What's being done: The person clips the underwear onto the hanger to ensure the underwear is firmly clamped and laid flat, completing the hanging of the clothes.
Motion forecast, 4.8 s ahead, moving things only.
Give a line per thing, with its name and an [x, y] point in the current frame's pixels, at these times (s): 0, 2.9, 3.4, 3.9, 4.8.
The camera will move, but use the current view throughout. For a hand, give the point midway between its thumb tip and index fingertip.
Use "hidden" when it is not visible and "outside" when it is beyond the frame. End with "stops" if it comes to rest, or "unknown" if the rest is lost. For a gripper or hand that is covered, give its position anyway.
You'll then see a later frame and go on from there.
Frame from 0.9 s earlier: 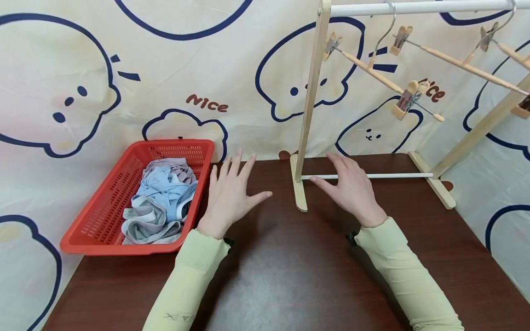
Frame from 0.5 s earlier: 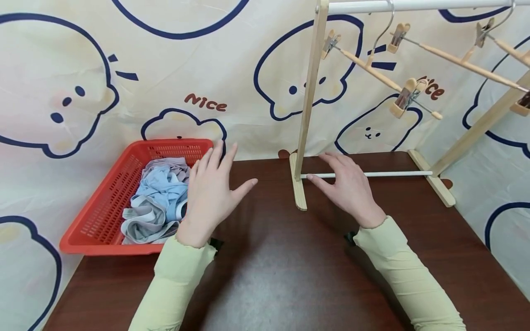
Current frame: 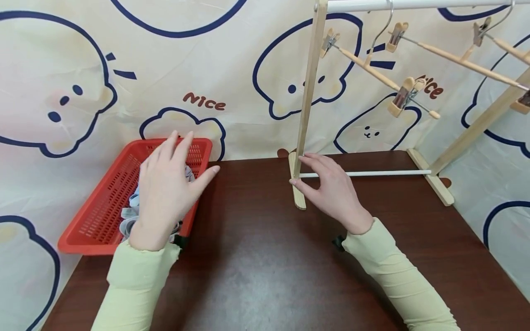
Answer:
grey underwear: [128, 223] [147, 217] [152, 204] [162, 197] [189, 194]
left hand: [200, 151] [122, 190] [125, 167] [132, 148] [174, 146]
right hand: [290, 170] [166, 246] [166, 246] [169, 244] [190, 208]

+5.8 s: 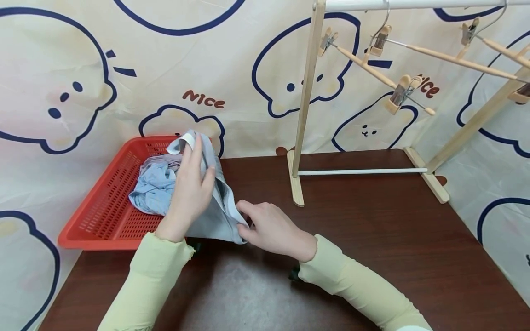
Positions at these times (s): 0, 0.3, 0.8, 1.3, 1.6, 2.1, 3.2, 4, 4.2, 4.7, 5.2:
grey underwear: [215, 202] [225, 205] [217, 206] [217, 219] [221, 220] [259, 248] [278, 260] [276, 245] [277, 245] [276, 245] [273, 243]
left hand: [201, 149] [215, 155] [255, 208] [254, 268] [264, 269] [306, 303] [237, 221] [251, 193] [254, 196] [254, 202] [236, 277]
right hand: [238, 223] [252, 230] [265, 251] [261, 229] [258, 220] [265, 210] [297, 190] [297, 183] [290, 192] [291, 201] [307, 276]

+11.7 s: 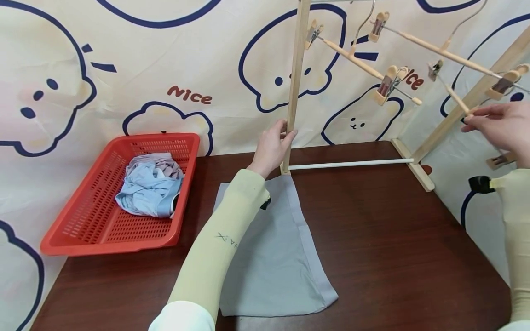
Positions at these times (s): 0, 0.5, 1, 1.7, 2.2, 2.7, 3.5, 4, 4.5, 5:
wooden clip hanger: [466, 111] [411, 140] [384, 160] [341, 188] [328, 200] [315, 216] [310, 227] [313, 227] [314, 225] [318, 223]
left hand: [290, 129] [290, 129] [289, 129] [289, 128] [280, 142] [270, 197] [259, 215] stops
right hand: [462, 118] [407, 144] [376, 161] [335, 194] [322, 206] [310, 222] [303, 230] [308, 230] [319, 221] [335, 215]

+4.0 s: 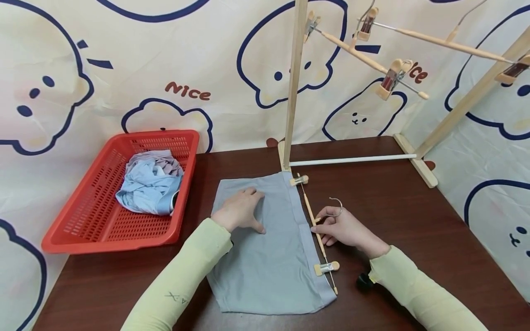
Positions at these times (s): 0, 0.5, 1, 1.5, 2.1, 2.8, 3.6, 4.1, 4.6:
left hand: [259, 213] [259, 213] [259, 213] [259, 213] [261, 209] [276, 170] [279, 177] stops
right hand: [309, 227] [320, 217] [336, 211] [334, 210] [322, 180] [312, 176] [305, 179] stops

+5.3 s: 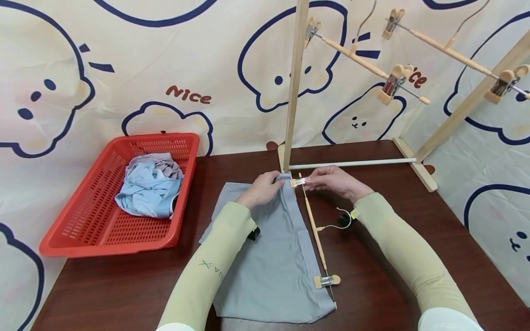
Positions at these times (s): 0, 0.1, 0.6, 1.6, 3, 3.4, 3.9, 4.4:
wooden clip hanger: [315, 230] [314, 230] [314, 230] [315, 220] stops
left hand: [278, 177] [279, 177] [280, 177] [257, 179] [272, 192] [284, 215] [295, 244] [310, 286]
right hand: [301, 182] [300, 182] [298, 183] [302, 176] [313, 176] [328, 181] [341, 202] [337, 243]

